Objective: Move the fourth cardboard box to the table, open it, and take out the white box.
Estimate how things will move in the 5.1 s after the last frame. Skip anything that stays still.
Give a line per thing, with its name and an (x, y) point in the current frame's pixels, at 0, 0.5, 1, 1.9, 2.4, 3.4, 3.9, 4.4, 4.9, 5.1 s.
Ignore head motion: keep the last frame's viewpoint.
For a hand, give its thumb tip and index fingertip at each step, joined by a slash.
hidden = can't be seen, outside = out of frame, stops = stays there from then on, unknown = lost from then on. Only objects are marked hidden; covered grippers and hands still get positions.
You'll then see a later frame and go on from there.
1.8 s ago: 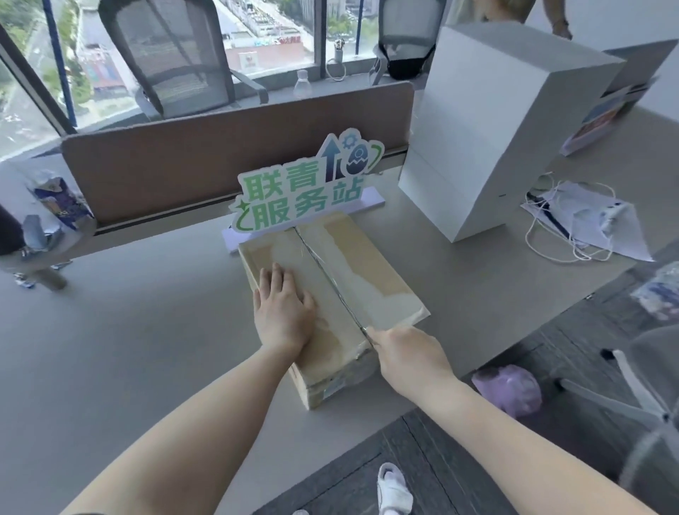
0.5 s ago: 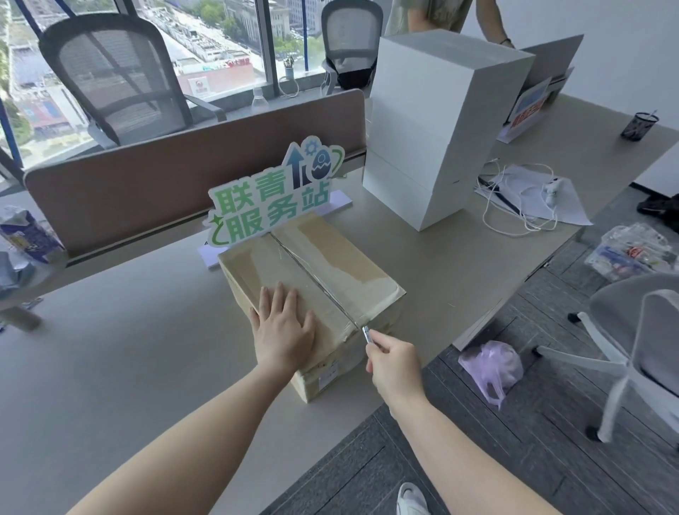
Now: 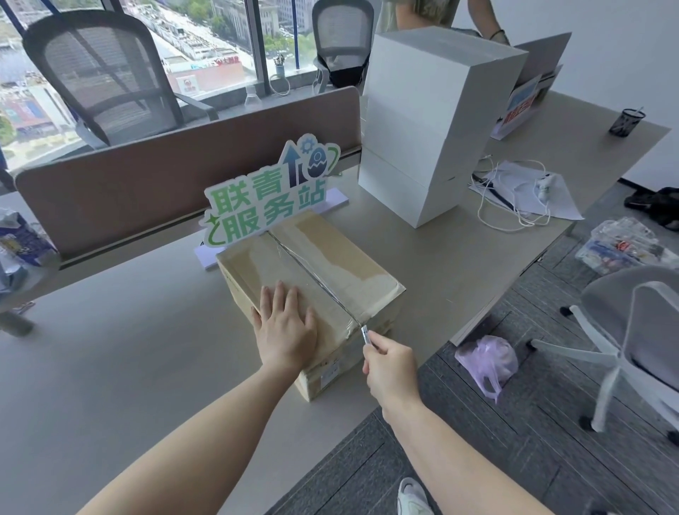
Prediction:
brown cardboard box: (312, 295) (312, 295) (310, 296) (312, 298) (317, 292) (321, 281) (319, 295) (320, 300) (326, 290) (324, 288)
slim metal utility knife: (366, 336) (351, 349) (414, 315) (393, 274) (399, 280) (412, 291) stops
left hand: (306, 308)/(294, 287) (304, 307)/(294, 286) (294, 297)/(284, 280) (273, 248)/(246, 236) (262, 240)/(254, 237) (243, 215)/(250, 224) (189, 282)/(184, 262) (275, 287)/(231, 254) (256, 246)/(238, 239) (223, 217)/(193, 199)
right hand: (372, 349)/(364, 341) (354, 359)/(353, 339) (420, 327)/(413, 321) (399, 272)/(404, 276) (316, 210)/(315, 209) (288, 191)/(292, 201) (351, 198)/(337, 190) (324, 247)/(323, 223) (327, 213)/(325, 202) (311, 189)/(312, 162)

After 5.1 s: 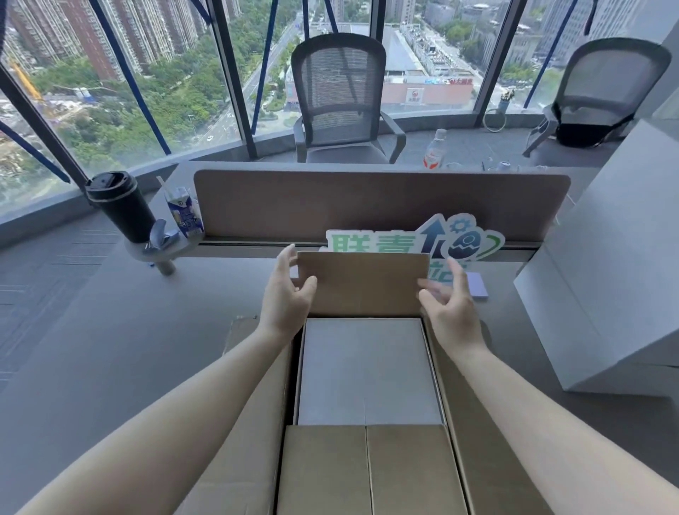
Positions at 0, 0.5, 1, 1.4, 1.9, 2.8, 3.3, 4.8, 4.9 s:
brown cardboard box: (365, 425) (366, 428) (364, 429) (366, 435) outside outside outside stops
white box: (368, 377) (368, 377) (368, 377) (368, 377) (368, 377) (368, 377) (370, 402) (366, 394) (366, 390)
left hand: (311, 278)/(296, 247) (323, 307)/(324, 314) (332, 349)/(328, 347) (345, 403)/(324, 416) outside outside/(310, 471) (327, 451)/(311, 437) (319, 400)/(310, 417) (320, 388)/(307, 409)
right hand: (424, 290)/(445, 258) (397, 311)/(401, 324) (406, 371)/(402, 364) (411, 407)/(418, 420) outside outside/(434, 513) (411, 463)/(415, 467) (425, 428)/(424, 423) (422, 415)/(429, 415)

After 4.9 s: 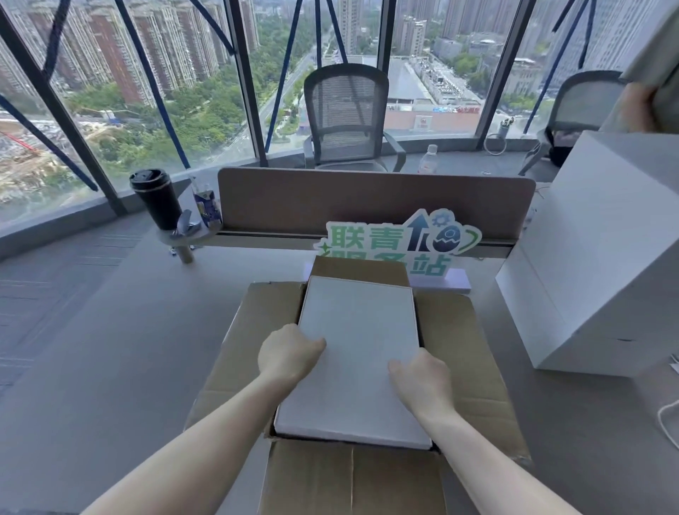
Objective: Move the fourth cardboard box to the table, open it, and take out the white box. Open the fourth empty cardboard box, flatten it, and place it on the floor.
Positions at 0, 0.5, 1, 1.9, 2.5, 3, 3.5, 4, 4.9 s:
brown cardboard box: (356, 454) (356, 454) (356, 454) (356, 454) (356, 454) (356, 454) (356, 454) (348, 393) (352, 403)
white box: (356, 359) (361, 326) (445, 240) (678, 145) (666, 158) outside stops
left hand: (314, 337)/(303, 351) (314, 300)/(306, 312) (391, 184)/(384, 182) outside outside (623, 189)/(622, 190) (335, 388)/(348, 379) (257, 435)/(299, 419) (282, 449)/(282, 448)
right hand: (398, 363)/(405, 367) (406, 325)/(409, 332) (540, 220)/(532, 225) outside outside outside (421, 386)/(405, 375) (432, 462)/(407, 428) (433, 458)/(430, 449)

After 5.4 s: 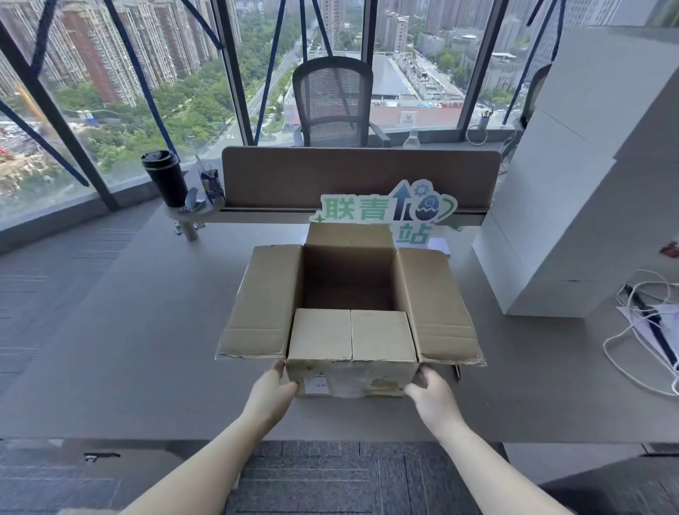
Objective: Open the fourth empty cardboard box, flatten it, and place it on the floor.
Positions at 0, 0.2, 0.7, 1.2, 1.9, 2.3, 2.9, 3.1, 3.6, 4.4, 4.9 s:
brown cardboard box: (351, 316) (350, 309) (356, 296) (360, 285) (343, 307) (336, 316) (336, 324) (333, 323) (326, 328) (339, 321) (336, 317)
slim metal utility knife: (456, 373) (456, 373) (456, 373) (456, 373) (456, 373) (456, 373) (446, 339) (443, 333) (452, 321) (320, 217) (315, 221)
left hand: (291, 382)/(286, 358) (293, 360)/(294, 348) (300, 265)/(300, 255) (311, 293)/(310, 274) (285, 240)/(276, 261) (310, 297)/(282, 277) (318, 293)/(304, 272) (316, 289)/(306, 272) (311, 284)/(302, 275) (300, 250)/(306, 250) (300, 249)/(303, 249)
right hand: (404, 389)/(404, 368) (413, 372)/(399, 356) (424, 280)/(420, 254) (402, 309)/(409, 285) (398, 261)/(400, 254) (370, 304)/(388, 273) (423, 322)/(428, 317) (441, 350)/(450, 354) (444, 331)/(448, 336) (332, 235)/(325, 242) (325, 242)/(321, 247)

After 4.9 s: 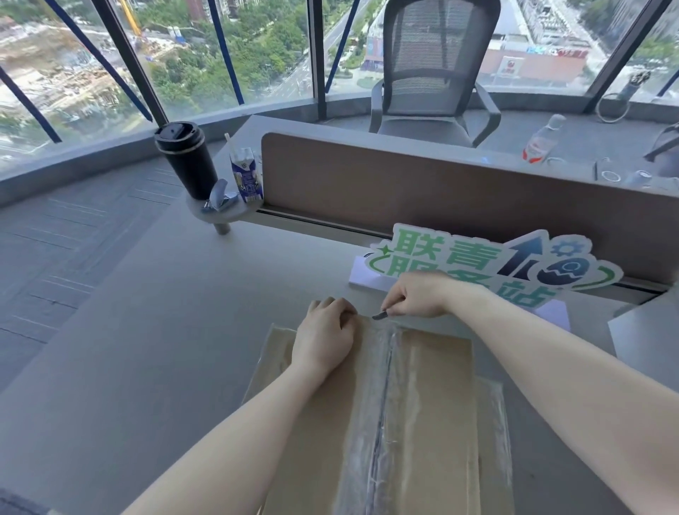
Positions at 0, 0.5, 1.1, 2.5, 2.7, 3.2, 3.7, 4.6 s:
brown cardboard box: (382, 423) (385, 423) (387, 419) (364, 456) (370, 456) (383, 458) (365, 474) (361, 488)
slim metal utility knife: (381, 315) (398, 318) (413, 325) hidden hidden hidden hidden hidden
left hand: (349, 314)/(353, 313) (356, 315)/(358, 315) (359, 317)/(362, 317) (355, 381)/(362, 340) (354, 379)/(362, 339) (355, 382)/(361, 343) (351, 472)/(370, 413) (351, 502)/(373, 441)
right hand: (388, 311)/(380, 315) (399, 315)/(392, 319) (416, 322)/(418, 331) (393, 380)/(387, 373) (387, 403)/(384, 396) outside outside outside

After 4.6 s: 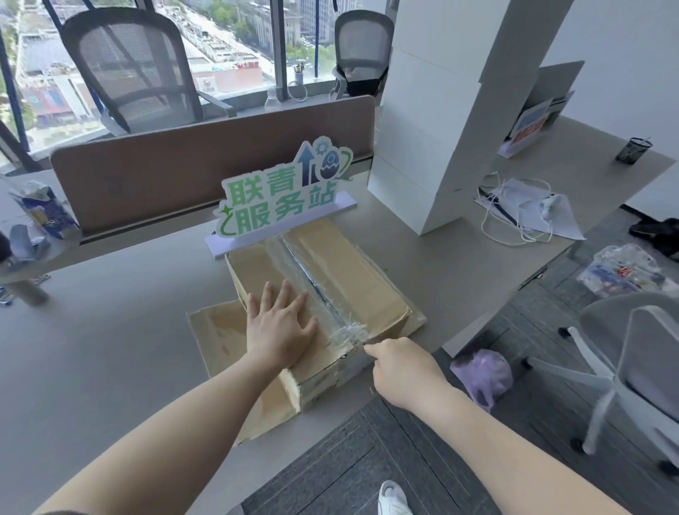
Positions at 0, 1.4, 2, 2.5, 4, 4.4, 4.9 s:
brown cardboard box: (316, 308) (307, 313) (303, 311) (321, 311) (317, 304) (315, 291) (313, 279)
slim metal utility knife: hidden (341, 366) (396, 341) (410, 266) (399, 230) (399, 230) hidden
left hand: (316, 313)/(305, 286) (310, 320)/(310, 297) (303, 313)/(304, 298) (280, 259)/(272, 249) (258, 242)/(266, 241) (265, 229)/(267, 233) (255, 225)/(254, 227)
right hand: (384, 360)/(364, 346) (350, 376)/(346, 350) (398, 330)/(401, 307) (407, 270)/(402, 271) (288, 232)/(287, 238) (285, 220)/(285, 227) (280, 203)/(297, 208)

